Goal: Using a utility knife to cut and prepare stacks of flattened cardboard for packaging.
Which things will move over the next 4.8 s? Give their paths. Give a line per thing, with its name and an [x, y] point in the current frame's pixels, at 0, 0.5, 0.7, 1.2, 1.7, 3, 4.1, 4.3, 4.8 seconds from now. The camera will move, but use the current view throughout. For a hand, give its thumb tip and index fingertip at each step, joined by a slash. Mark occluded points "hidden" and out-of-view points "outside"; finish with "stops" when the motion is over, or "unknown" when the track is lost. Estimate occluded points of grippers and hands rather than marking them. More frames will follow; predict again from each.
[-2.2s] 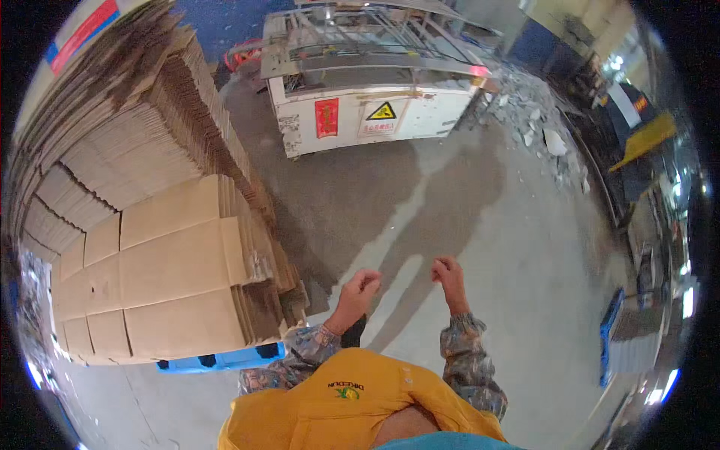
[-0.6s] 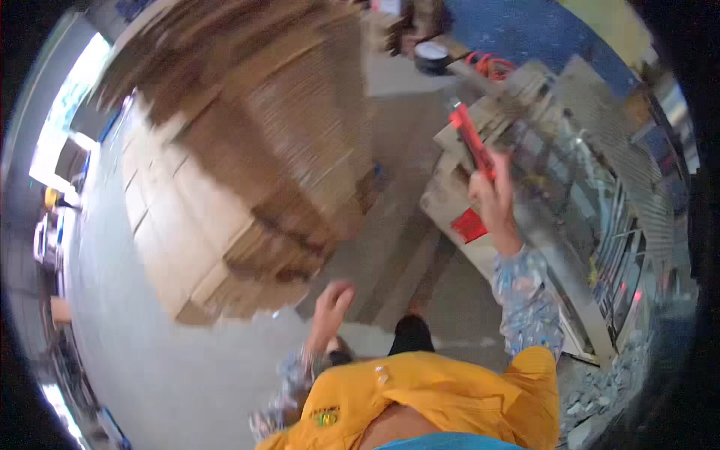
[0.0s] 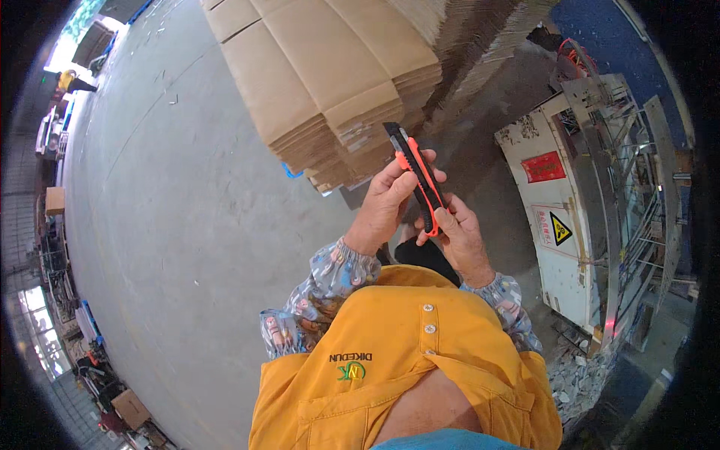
orange and black utility knife: [417, 178] [408, 190] [394, 180] [369, 147] [393, 171] [462, 103] [393, 126] [410, 131] [421, 131]
bunch of flattened cardboard boxes: [304, 45] [304, 45] [304, 45] [304, 45] [304, 45] [332, 48] [349, 41] [375, 42] [402, 46]
left hand: [411, 169]/[421, 149] [403, 190]/[413, 178] [384, 172]/[400, 173] [364, 145]/[385, 144] [339, 170]/[343, 148] [274, 126]/[277, 129] [264, 95]/[277, 102] [288, 99]/[301, 107] [314, 90]/[329, 104]
right hand: [441, 207]/[429, 201] [419, 212]/[407, 216] [417, 199]/[392, 205] [386, 203]/[371, 192] [382, 199]/[378, 192] [444, 111]/[443, 113] [391, 134]/[373, 129] [406, 139]/[387, 134] [416, 140]/[397, 137]

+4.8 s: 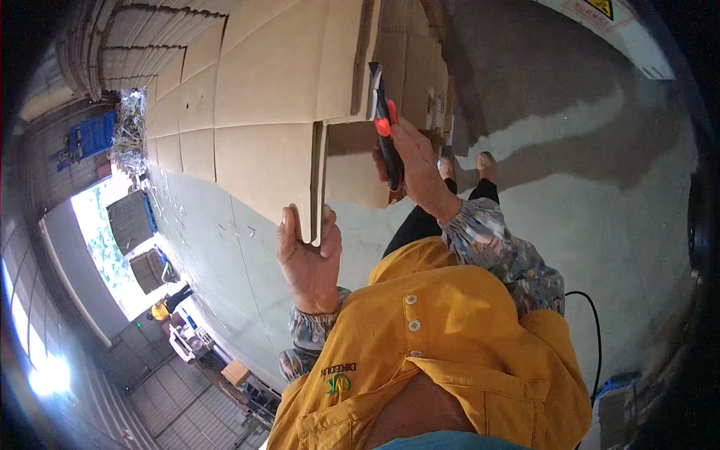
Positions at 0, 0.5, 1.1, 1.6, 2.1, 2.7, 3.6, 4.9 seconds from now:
orange and black utility knife: [385, 126] [372, 127] [457, 72] [438, 52] [432, 76] [377, 97] [362, 69] [348, 77]
bunch of flattened cardboard boxes: [264, 101] [248, 106] [252, 121] [264, 122] [258, 121] [247, 112] [225, 93] [205, 85]
left hand: [280, 214]/[300, 208] [272, 213]/[293, 216] [306, 214]/[318, 218] [300, 220]/[309, 214] [270, 219]/[278, 208] [250, 218]/[265, 206] [231, 205]/[246, 191] [210, 197]/[223, 179]
right hand: [395, 126]/[381, 141] [383, 125]/[368, 138] [449, 77]/[440, 82] [421, 52]/[441, 35] [431, 85]/[423, 89] [384, 94]/[369, 113] [369, 67]/[355, 92] [357, 70]/[349, 91]

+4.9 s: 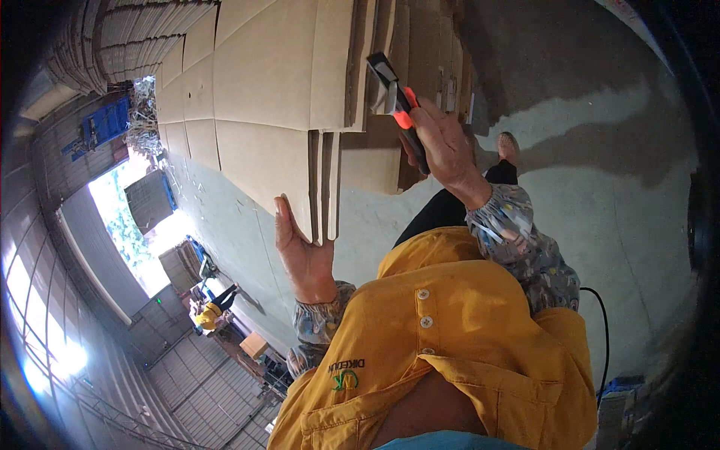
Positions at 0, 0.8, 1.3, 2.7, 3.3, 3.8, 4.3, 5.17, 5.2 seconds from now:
orange and black utility knife: [404, 114] [462, 101] [431, 30] [346, 41] [336, 51] [328, 77] [418, 59] [294, 65] [292, 66]
bunch of flattened cardboard boxes: [259, 99] [249, 87] [232, 71] [205, 80] [202, 84] [194, 80] [203, 77] [177, 64] [179, 64]
left hand: [272, 206]/[285, 190] [279, 180]/[292, 171] [257, 162]/[270, 154] [201, 197]/[209, 180] [199, 201]/[207, 183] [190, 198]/[200, 177] [224, 174]/[231, 166] [188, 151]/[234, 146] [186, 152]/[234, 149]
right hand: [413, 112]/[402, 124] [464, 103]/[452, 117] [411, 39]/[415, 42] [352, 34]/[338, 63] [342, 46]/[330, 79] [333, 70]/[327, 99] [418, 52]/[403, 78] [267, 94]/[302, 29] [263, 96]/[298, 30]

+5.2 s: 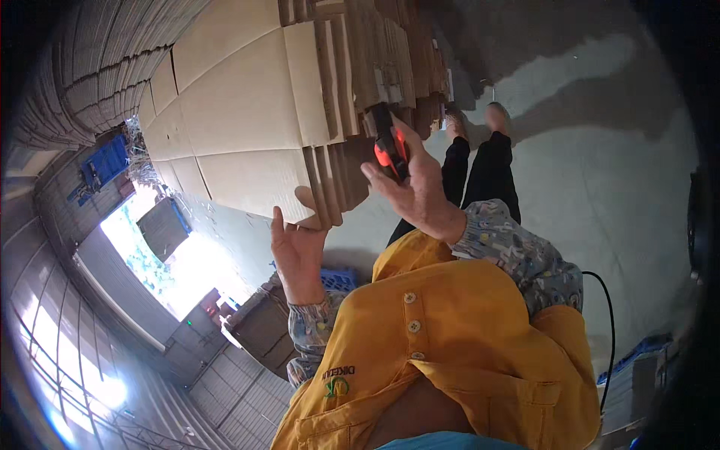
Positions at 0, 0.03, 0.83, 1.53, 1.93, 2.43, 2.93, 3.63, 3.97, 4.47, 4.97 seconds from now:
orange and black utility knife: [389, 146] [388, 147] [433, 95] [384, 106] [384, 105] [385, 107] [385, 121] [393, 173] [445, 148] [393, 195] [423, 116]
bunch of flattened cardboard boxes: [236, 121] [237, 121] [241, 123] [237, 124] [237, 123] [237, 123] [239, 124] [244, 123] [248, 121] [259, 115] [242, 117]
left hand: [275, 208]/[311, 195] [274, 209]/[311, 197] [273, 212]/[285, 198] [252, 233]/[266, 214] [253, 235]/[261, 218] [256, 236]/[263, 217] [264, 233]/[271, 213] [269, 232]/[281, 208] [287, 216]/[295, 201] [303, 200]/[313, 201] [276, 217]/[289, 196]
right hand: [369, 170]/[390, 112] [366, 172]/[387, 112] [414, 119]/[418, 106] [392, 101]/[382, 124] [388, 100]/[380, 126] [389, 104]/[379, 128] [392, 107]/[376, 141] [400, 154]/[394, 179] [454, 142]/[432, 155] [401, 199]/[409, 190] [430, 117]/[415, 125]

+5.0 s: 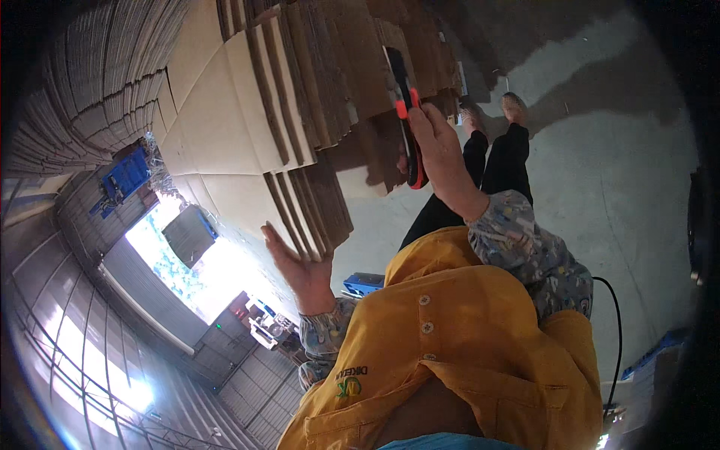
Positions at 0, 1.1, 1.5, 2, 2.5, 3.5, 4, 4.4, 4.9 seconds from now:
orange and black utility knife: [407, 114] [356, 104] [355, 106] [357, 105] [363, 112] [411, 130] [384, 176] [383, 192] [387, 198]
bunch of flattened cardboard boxes: [225, 135] [210, 140] [211, 142] [208, 140] [209, 139] [209, 144] [225, 134] [232, 132] [233, 129]
left hand: [264, 231]/[279, 208] [255, 238]/[277, 211] [253, 240]/[275, 210] [252, 241]/[276, 209] [254, 238]/[274, 211] [254, 224]/[273, 206] [283, 206]/[293, 202] [286, 208]/[297, 203] [282, 213]/[299, 204]
right hand: [412, 115]/[401, 125] [359, 94]/[352, 113] [358, 96]/[352, 114] [360, 92]/[353, 113] [364, 103]/[364, 121] [407, 139]/[399, 142] [375, 205]/[382, 162] [372, 222]/[381, 167] [373, 231]/[376, 175]

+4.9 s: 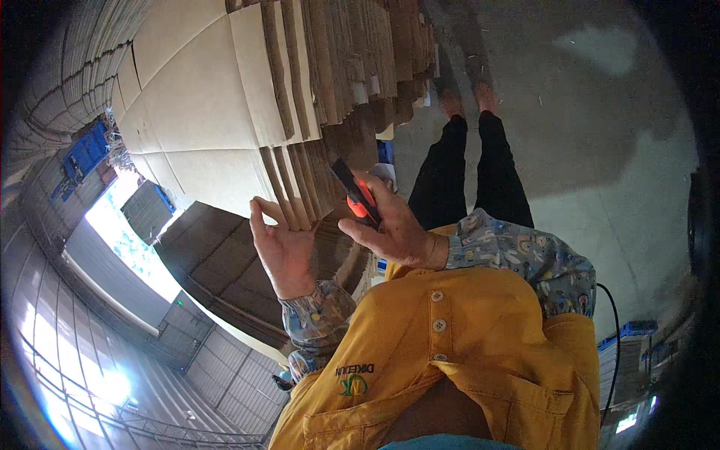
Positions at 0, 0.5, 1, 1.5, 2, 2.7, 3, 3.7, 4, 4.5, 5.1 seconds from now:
orange and black utility knife: [359, 197] [349, 206] [345, 220] [354, 229] [387, 119] [357, 108] [362, 107] [365, 110] [368, 111] [370, 117] [373, 131]
bunch of flattened cardboard boxes: [205, 118] [199, 120] [205, 117] [211, 119] [193, 127] [195, 130] [200, 129] [212, 128] [215, 130] [219, 132] [219, 134]
left hand: [254, 204]/[270, 196] [250, 216]/[267, 192] [254, 219]/[264, 206] [253, 221]/[267, 202] [234, 240]/[254, 203] [239, 241]/[258, 204] [245, 240]/[264, 203] [255, 240]/[268, 202] [258, 238]/[274, 203] [264, 237]/[279, 205] [264, 239]/[277, 207]
right hand: [344, 229]/[349, 172] [333, 231]/[341, 167] [335, 243]/[340, 180] [341, 252]/[350, 177] [381, 136]/[380, 128] [365, 103]/[355, 118] [370, 103]/[365, 112] [370, 109]/[363, 123] [372, 110]/[367, 121] [375, 117]/[372, 131] [379, 134]/[379, 138]

